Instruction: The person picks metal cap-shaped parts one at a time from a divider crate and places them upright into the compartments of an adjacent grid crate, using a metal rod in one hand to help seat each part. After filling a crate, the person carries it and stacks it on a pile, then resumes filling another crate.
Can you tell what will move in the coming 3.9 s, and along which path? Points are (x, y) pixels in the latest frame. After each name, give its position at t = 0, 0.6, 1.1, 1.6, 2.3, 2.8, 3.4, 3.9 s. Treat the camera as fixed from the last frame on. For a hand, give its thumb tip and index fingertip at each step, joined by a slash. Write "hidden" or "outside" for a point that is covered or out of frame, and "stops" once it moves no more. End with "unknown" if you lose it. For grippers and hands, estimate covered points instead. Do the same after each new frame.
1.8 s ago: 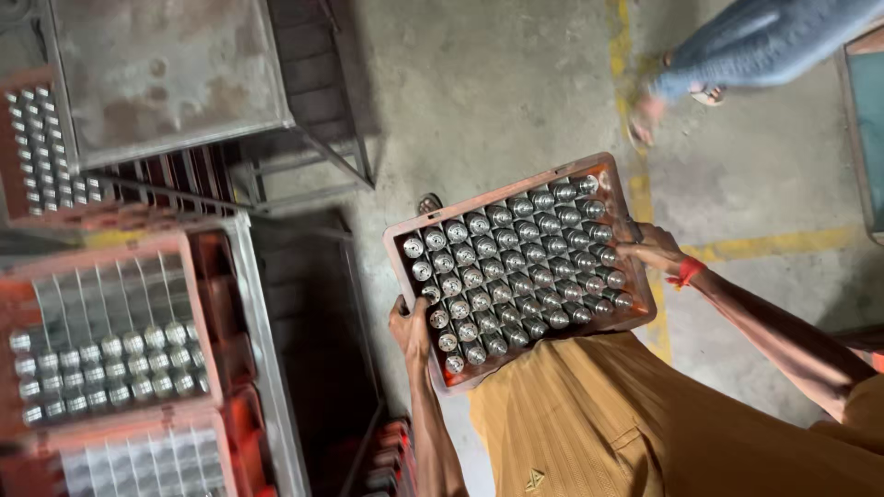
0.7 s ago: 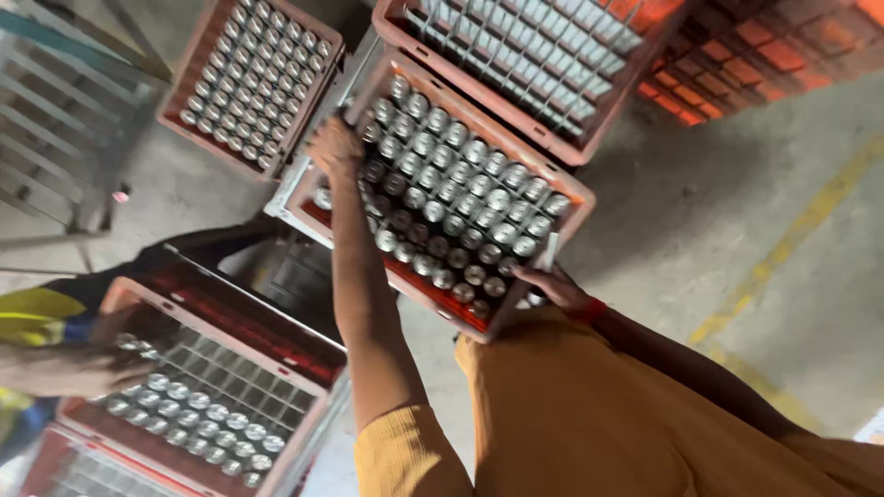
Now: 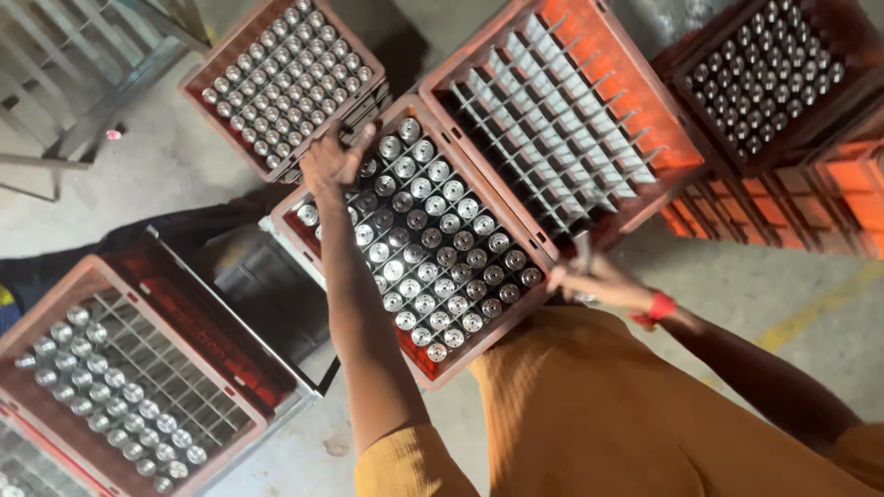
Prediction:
metal rod tool with cylindrical head: (581, 262) (700, 45) (626, 69) (618, 70) (605, 182) (619, 214) (612, 179) (624, 166)
metal cap: hidden (529, 279) (529, 279) (529, 279) (529, 279) (526, 276) (535, 246) (627, 212)
left hand: (383, 119)/(342, 111) (394, 341)/(375, 359) (393, 324)/(375, 346) (382, 332)/(367, 354) (504, 283)/(495, 264) (500, 285)/(509, 271) (543, 222)/(533, 237) (627, 214)/(604, 214)
right hand: (551, 277)/(547, 290) (664, 42)/(668, 30) (598, 80)/(607, 80) (595, 81)/(603, 65) (596, 160)/(585, 180) (599, 209)/(588, 220) (585, 191)/(574, 189) (595, 177)/(582, 169)

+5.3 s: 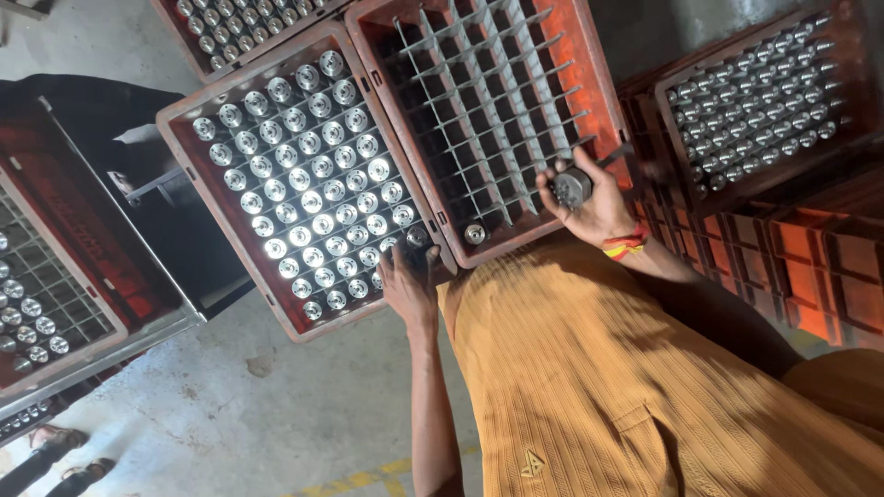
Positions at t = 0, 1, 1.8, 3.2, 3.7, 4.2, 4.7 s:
metal rod tool with cylindrical head: (580, 179) (549, 171) (578, 144) (550, 177) (585, 137) (587, 173) (573, 188)
metal cap: (416, 236) (517, 224) (491, 231) (496, 224) stops
metal cap: (403, 215) (403, 215) (403, 215) (520, 233) (509, 224) (516, 215) (516, 215)
metal cap: (391, 192) (391, 192) (391, 192) (391, 192) (391, 192) (391, 192) (361, 241)
left hand: (436, 254)/(405, 241) (529, 223)/(514, 215) (507, 244)/(502, 218) (549, 236)/(532, 221) (523, 238)/(501, 210) (404, 231)/(392, 217) (385, 233)/(355, 231)
right hand: (579, 152)/(565, 168) (518, 177)/(510, 168) (551, 144)/(545, 135) (513, 187)/(505, 178) (550, 139)/(547, 131) (556, 170)/(554, 161) (542, 189)/(537, 182)

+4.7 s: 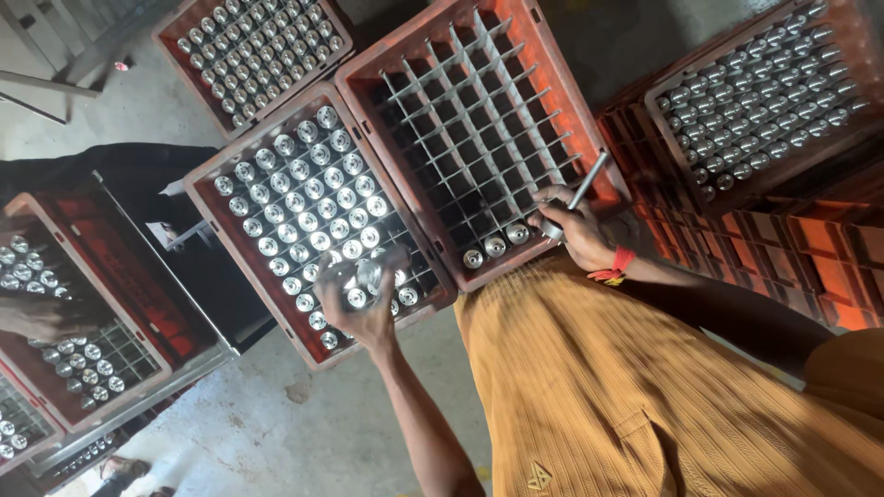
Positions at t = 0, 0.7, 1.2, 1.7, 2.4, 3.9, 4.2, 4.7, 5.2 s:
metal rod tool with cylindrical head: (572, 203) (544, 200) (585, 153) (580, 185) (539, 202) (596, 177) (590, 191) (532, 192) (562, 168)
metal cap: (367, 273) (528, 241) (530, 228) (536, 223) stops
metal cap: (376, 206) (376, 206) (376, 206) (372, 210) (446, 244) (560, 210) hidden hidden hidden
metal cap: (365, 185) (365, 185) (365, 185) (365, 185) (365, 185) (361, 190) (354, 206) (497, 244) (544, 226)
left hand: (390, 263)/(363, 263) (558, 242)/(532, 231) (537, 252)/(531, 227) (385, 213)/(358, 205) (473, 230)/(457, 241) (372, 191)/(350, 183) (370, 197)/(339, 191) (509, 243)/(502, 237) (561, 235)/(532, 219)
right hand: (541, 206)/(536, 199) (510, 214)/(504, 208) (554, 157)/(549, 147) (552, 187)/(548, 178) (510, 208)/(504, 200) (566, 179)/(563, 171) (562, 191)/(558, 185) (503, 200)/(494, 191) (533, 175)/(524, 170)

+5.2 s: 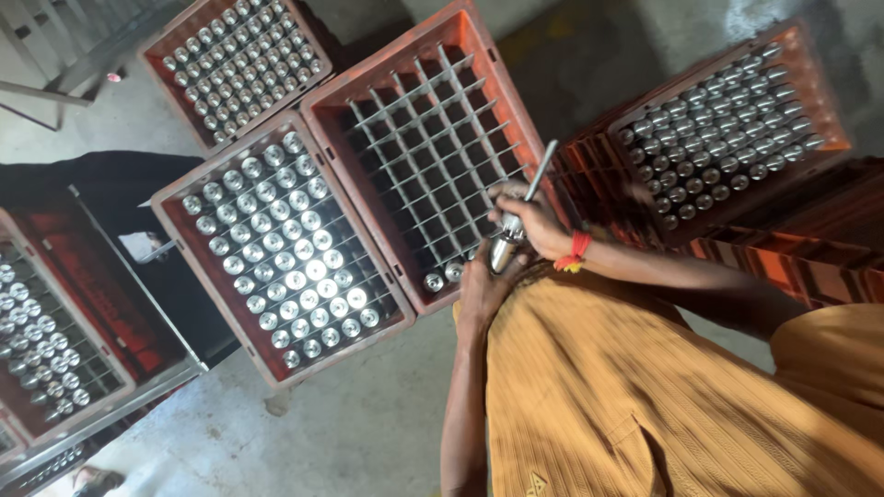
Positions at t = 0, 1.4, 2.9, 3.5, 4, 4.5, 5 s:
metal rod tool with cylindrical head: (528, 195) (545, 233) (554, 215) (550, 236) (489, 224) (524, 189) (567, 216)
metal cap: (503, 253) hidden hidden hidden (548, 222) stops
metal cap: (315, 188) (338, 249) (423, 260) stops
metal cap: (304, 166) (304, 166) (304, 206) (296, 246) (469, 273) (451, 262) (445, 247)
left hand: (525, 260)/(499, 243) (358, 239)/(349, 232) (323, 188)/(298, 182) (324, 235)/(287, 215) (497, 282)/(471, 269) (470, 270)/(439, 253) (348, 220)/(329, 210)
right hand: (500, 201)/(492, 195) (517, 235)/(511, 227) (526, 213)/(524, 207) (523, 236)/(519, 229) (458, 231)/(452, 227) (495, 192)/(489, 186) (539, 216)/(535, 209)

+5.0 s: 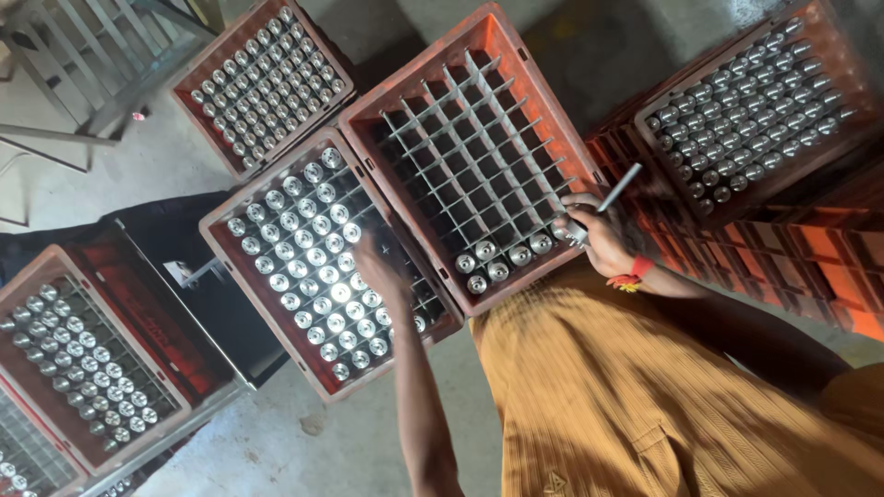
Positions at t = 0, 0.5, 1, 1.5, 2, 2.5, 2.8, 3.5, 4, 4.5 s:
metal rod tool with cylindrical head: (599, 208) (605, 227) (546, 223) (537, 228) (585, 188) (567, 217) (562, 228) (556, 219) (605, 176) (578, 207)
metal cap: (331, 157) (325, 162) (452, 259) (531, 273) (507, 235) stops
metal cap: (401, 305) (401, 305) (401, 305) (401, 305) (401, 305) (400, 307) (376, 326) (547, 258) (526, 224) (526, 224)
left hand: (387, 229)/(368, 221) (328, 145)/(312, 143) (477, 257)/(468, 259) (555, 273)/(541, 260) (524, 282)/(505, 250) (417, 308)/(391, 303) (396, 328)/(368, 307) (574, 259)/(542, 243) (534, 262)/(529, 241) (429, 315)/(401, 313)
right hand: (571, 211)/(567, 204) (578, 226)/(573, 218) (520, 229)/(513, 225) (512, 245)/(503, 242) (558, 193)/(554, 185) (540, 222)/(537, 215) (536, 234)/(530, 227) (527, 231)/(520, 228) (576, 181)/(574, 174) (550, 214)/(546, 208)

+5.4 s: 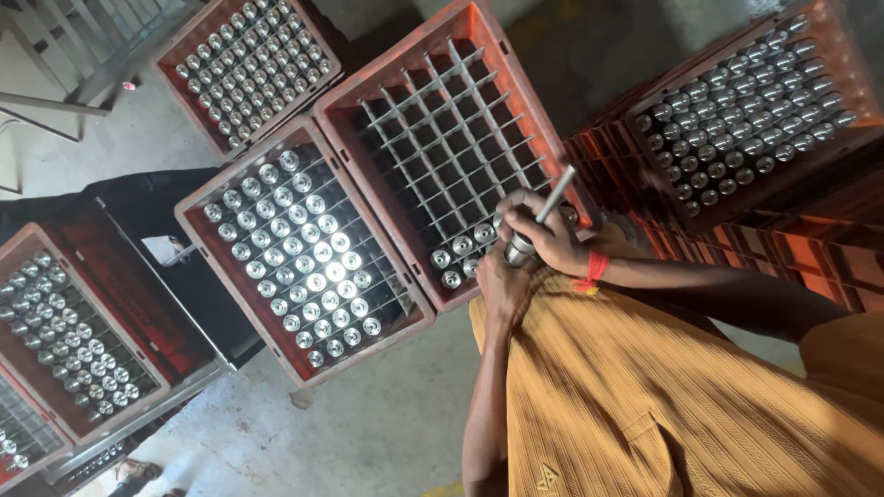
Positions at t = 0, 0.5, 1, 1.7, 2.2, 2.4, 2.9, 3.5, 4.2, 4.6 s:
metal rod tool with cylindrical head: (540, 215) (608, 141) (592, 194) (526, 220) (546, 208) (588, 164) (621, 180) (569, 214) (532, 212) (557, 173)
metal cap: (518, 251) (507, 220) (527, 208) (527, 208) (527, 208) (527, 208) (527, 208) (527, 208) hidden hidden
metal cap: (359, 306) (359, 306) (364, 306) (411, 276) (530, 249) (533, 233) (553, 194) (553, 194) (553, 194) hidden
metal cap: (372, 326) (372, 326) (372, 326) (372, 326) (372, 326) (372, 326) (372, 326) (349, 343) (510, 260) (494, 257)
left hand: (538, 260)/(517, 240) (528, 241)/(523, 205) (396, 294)/(357, 295) (437, 260)/(426, 269) (553, 259)/(536, 237) (551, 239)/(529, 218) (470, 271)/(468, 264) (373, 349)/(353, 348) (535, 265)/(511, 243) (519, 256)/(482, 245)
right hand: (508, 215)/(503, 211) (580, 142)/(576, 135) (562, 196)/(558, 188) (499, 229)/(491, 225) (515, 217)/(508, 215) (555, 167)/(550, 160) (591, 181)/(589, 175) (542, 220)/(538, 216) (499, 221)/(493, 217) (527, 178)/(522, 173)

